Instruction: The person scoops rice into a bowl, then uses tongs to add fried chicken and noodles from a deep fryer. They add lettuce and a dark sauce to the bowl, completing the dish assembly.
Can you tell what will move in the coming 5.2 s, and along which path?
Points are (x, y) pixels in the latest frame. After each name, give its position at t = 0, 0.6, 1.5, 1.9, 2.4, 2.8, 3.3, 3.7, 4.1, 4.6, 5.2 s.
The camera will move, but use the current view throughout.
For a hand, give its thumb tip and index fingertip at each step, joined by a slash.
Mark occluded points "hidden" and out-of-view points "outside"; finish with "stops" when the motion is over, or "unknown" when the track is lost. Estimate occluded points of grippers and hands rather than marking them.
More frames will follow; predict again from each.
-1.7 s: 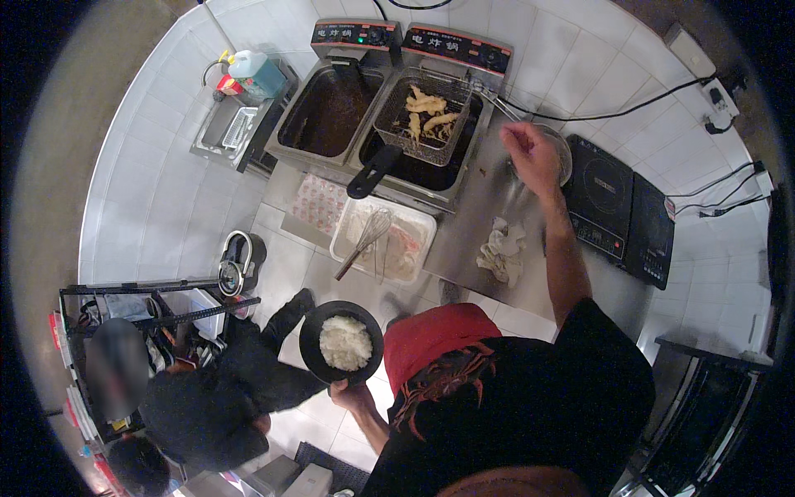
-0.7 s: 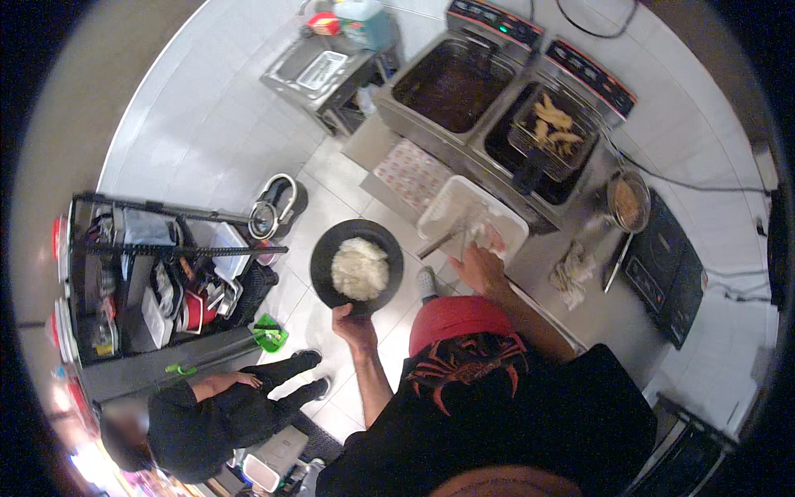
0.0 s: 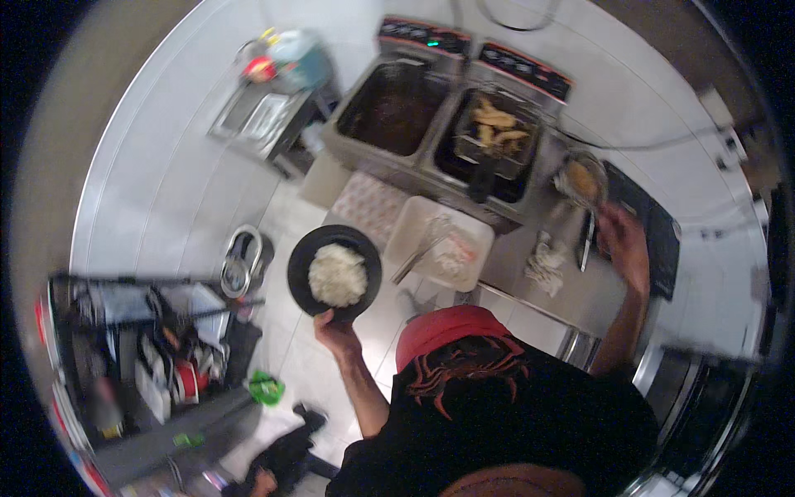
black bowl of rice: (334, 272) (375, 186) (408, 159) (406, 159) (385, 183) (340, 253) (340, 370) (306, 392) (258, 414) (213, 395) (196, 410)
metal tongs: (584, 203) (489, 122) (451, 105) (479, 85) (501, 106) (540, 153) (459, 250) (448, 253) stops
tempura shrimp: hidden (487, 123) (420, 118) (413, 132) (407, 152) (353, 226) (330, 349) (299, 375) (235, 416) (206, 384) (186, 397)
left hand: (328, 311)/(325, 290) (351, 221)/(357, 205) (376, 185)/(385, 169) (377, 186)/(385, 169) (358, 214)/(361, 195) (319, 292)/(318, 265) (348, 390)/(339, 374) (324, 405)/(320, 388) (285, 419)/(282, 406) (244, 410)/(244, 402) (226, 424)/(225, 418)
right hand: (597, 219)/(595, 212) (502, 130)/(503, 124) (482, 100)/(482, 111) (502, 87)/(505, 87) (514, 105)/(519, 103) (570, 164)/(563, 155) (472, 261)/(469, 246) (345, 348)/(342, 341) (263, 379)/(258, 371) (192, 375)/(179, 369) (163, 372)/(163, 370)

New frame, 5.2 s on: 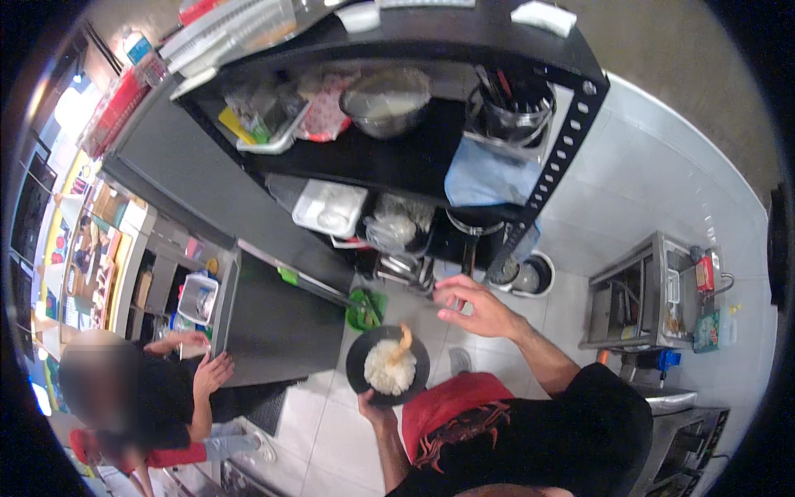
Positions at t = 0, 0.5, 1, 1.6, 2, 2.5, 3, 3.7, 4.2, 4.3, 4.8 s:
black bowl of rice: (388, 365) (338, 340) (335, 352) (348, 352) (366, 397) (360, 422) (500, 458) (546, 467) stops
metal tongs: outside outside outside outside outside outside outside (527, 424) (588, 309) (598, 300) (605, 281)
tempura shrimp: (401, 344) (357, 323) (357, 341) (370, 361) (382, 414) (379, 442) (515, 474) (539, 484) stops
left hand: (368, 391)/(366, 370) (323, 362)/(328, 344) (314, 367)/(324, 351) (321, 328)/(340, 318) (348, 356)/(378, 359) (338, 374)/(369, 372) (484, 425)/(490, 428) (555, 406)/(545, 413) (609, 298)/(600, 307) (615, 285)/(604, 290) (630, 263)/(622, 263)
right hand: (447, 315)/(448, 311) (382, 246)/(398, 250) (484, 399)/(489, 398) (451, 429)/(450, 433) outside outside outside (545, 458)/(547, 459) (631, 316)/(621, 314) (658, 331)/(648, 317) (665, 339)/(660, 339)

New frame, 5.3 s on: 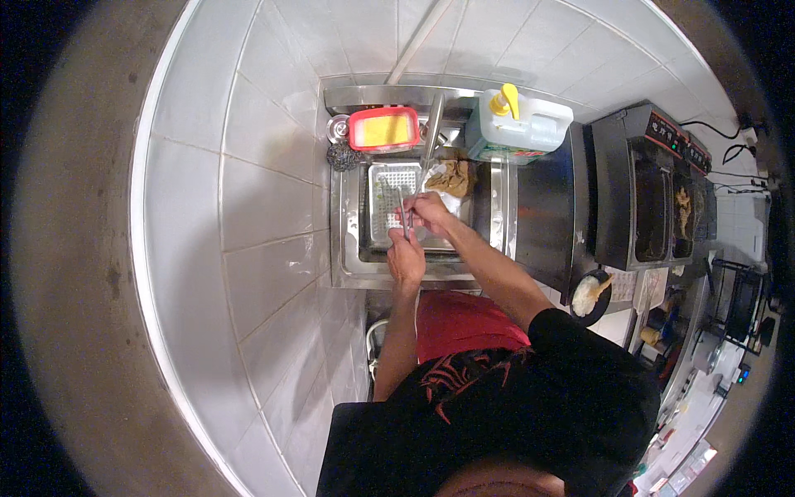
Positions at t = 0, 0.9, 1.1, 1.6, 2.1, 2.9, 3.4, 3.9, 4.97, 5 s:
metal tongs: (405, 217) (410, 215) (406, 213) (411, 217) (401, 226) (378, 211) (383, 214) (392, 208) stops
left hand: (410, 230)/(400, 233) (409, 235)/(398, 232) (405, 237)/(393, 235) (406, 239)/(395, 235) (382, 240)/(378, 228) (361, 221)/(359, 209) (364, 226)/(361, 214) (383, 223)/(379, 214) (398, 213)/(389, 215) (396, 213)/(386, 216)
right hand: (408, 204)/(402, 205) (416, 197)/(414, 200) (416, 192)/(414, 189) (412, 197)/(411, 196) (406, 211)/(409, 217) (399, 201)/(396, 204) (402, 199)/(406, 195) (405, 188)/(403, 190) (418, 154)/(420, 151) (417, 153)/(421, 150)

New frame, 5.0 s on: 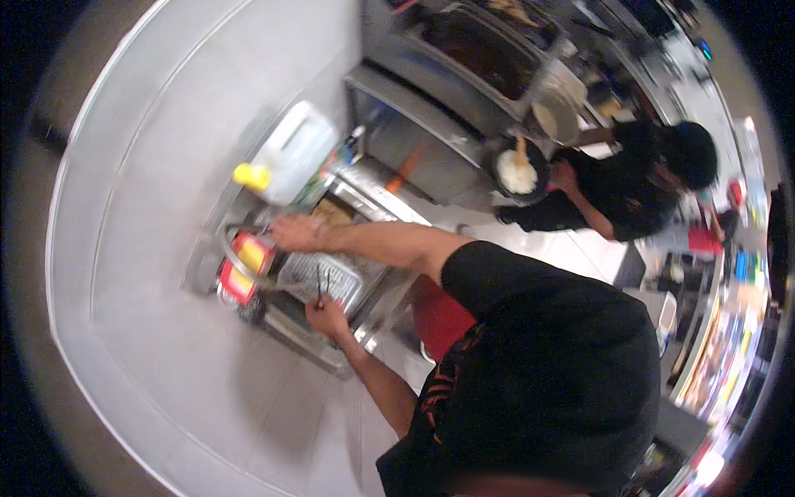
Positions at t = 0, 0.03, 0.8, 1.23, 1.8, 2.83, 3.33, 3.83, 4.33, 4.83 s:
black bowl of rice: (518, 170) (518, 170) (518, 170) (518, 170) (516, 166) (658, 231) (674, 168) (633, 93) (594, 72) (583, 59)
metal tongs: (323, 283) (323, 287) (346, 306) (328, 275) (522, 265) (577, 304) (611, 279) (627, 177) (578, 39) outside
tempura shrimp: (520, 150) (520, 150) (520, 150) (520, 150) (520, 149) (665, 229) (679, 164) (633, 85) (590, 59) (578, 49)
left hand: (325, 290)/(323, 296) (324, 292)/(322, 300) (358, 300)/(346, 301) (362, 282)/(354, 279) (484, 183)/(476, 178) (634, 224)/(635, 221) (656, 171)/(651, 165) (622, 108)/(609, 103) (593, 95)/(573, 100) (587, 86)/(573, 88)
right hand: (287, 241)/(287, 236) (286, 241)/(286, 236) (323, 297)/(326, 290) (339, 283)/(334, 273) (522, 274)/(515, 268) (575, 308)/(572, 308) (610, 280)/(606, 283) (626, 179)/(626, 184) (586, 46)/(582, 46) outside

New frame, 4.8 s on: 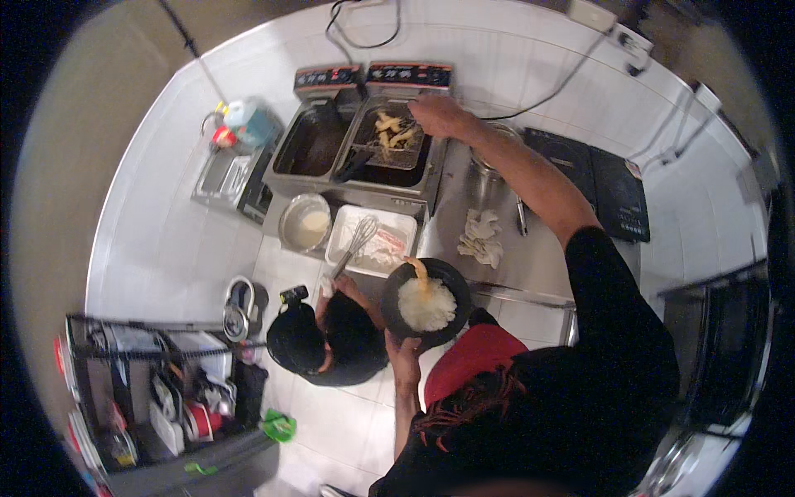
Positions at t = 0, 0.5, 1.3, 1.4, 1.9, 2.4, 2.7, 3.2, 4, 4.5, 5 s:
black bowl of rice: (426, 302) (429, 257) (436, 222) (438, 226) (431, 262) (427, 258) (435, 249) (439, 248) (444, 231) (441, 237) (435, 241)
metal tongs: (407, 123) (394, 118) (401, 105) (396, 109) (416, 126) (440, 147) (443, 208) (396, 129) (439, 162) (400, 104) (401, 105)
tempura shrimp: (421, 277) (423, 230) (431, 194) (433, 195) (418, 248) (417, 232) (429, 220) (431, 220) (441, 200) (436, 209) (424, 219)
tempura shrimp: hidden (386, 132) (418, 211) (420, 215) (413, 234) (409, 245) (408, 239) (411, 244) (417, 224) (411, 234) (405, 244)
tempura shrimp: hidden hidden (389, 117) (389, 117) (387, 124) (424, 182) (447, 216) (450, 228) (456, 213) (450, 219) (438, 221)
tempura shrimp: hidden hidden (387, 141) (387, 141) (387, 141) (387, 141) (387, 141) (387, 141) (433, 176) (422, 233) (416, 241)
left hand: (415, 339)/(398, 317) (422, 302)/(403, 282) (425, 264)/(409, 251) (428, 268)/(410, 254) (430, 271)/(420, 269) (417, 293)/(401, 283) (421, 292)/(406, 271) (434, 294)/(414, 277) (431, 276)/(415, 257) (432, 283)/(411, 263) (439, 282)/(417, 272)
right hand: (424, 123)/(423, 116) (408, 112)/(407, 107) (426, 114)/(418, 108) (412, 105)/(407, 101) (388, 84)/(377, 81) (468, 106)/(451, 113) (465, 184)/(445, 192) (391, 126)/(401, 119) (467, 151)/(447, 146) (403, 103)/(409, 97) (407, 102)/(414, 99)

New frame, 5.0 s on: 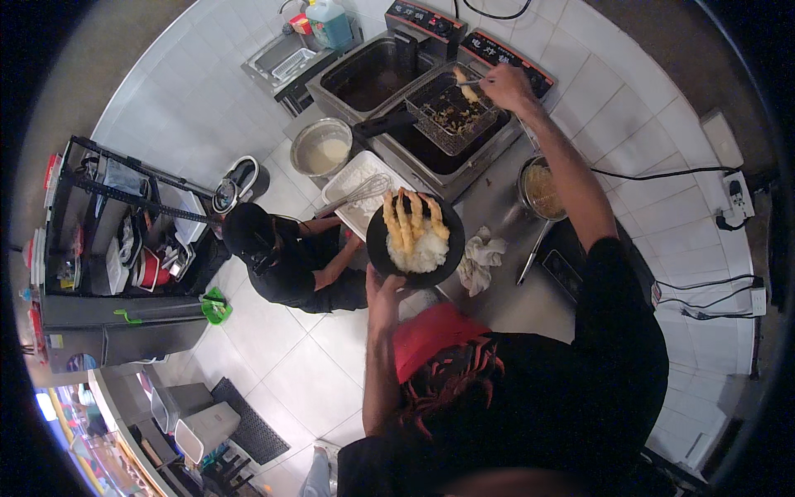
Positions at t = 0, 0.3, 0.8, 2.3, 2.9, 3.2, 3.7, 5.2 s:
black bowl of rice: (415, 240) (420, 227) (422, 231) (422, 248) (442, 229) (445, 221) (444, 212) (487, 188)
metal tongs: (473, 82) (481, 177) (470, 205) hidden hidden hidden hidden hidden
tempura shrimp: (416, 212) (415, 203) (420, 206) (431, 227) (451, 209) (453, 200) (455, 193) hidden
tempura shrimp: (391, 221) (392, 214) (395, 214) (408, 223) (429, 202) (431, 194) (433, 185) hidden
tempura shrimp: (436, 219) (436, 204) (447, 214) (450, 244) (470, 226) (473, 216) (473, 211) hidden
tempura shrimp: (404, 224) (404, 214) (408, 214) (417, 230) (438, 209) (440, 201) (442, 192) hidden
tempura shrimp: (465, 86) (452, 167) (439, 207) (441, 234) (461, 217) (463, 208) (464, 201) hidden
wire skimmer with tempura flakes: (544, 189) (544, 189) (544, 189) (539, 170) (516, 165) (509, 160) (503, 153) (496, 165)
left hand: (400, 278)/(387, 254) (415, 269)/(399, 249) (414, 269)/(398, 245) (393, 281)/(392, 251) (415, 256)/(411, 232) (418, 248)/(414, 225) (415, 236)/(411, 215) (456, 182)/(460, 179)
right hand: (481, 83)/(491, 83) (486, 183)/(491, 177) (478, 216)/(484, 203) (537, 244)/(543, 243) (529, 229)/(520, 240) (523, 224)/(514, 234) (516, 219)/(504, 224) (558, 244)/(561, 240)

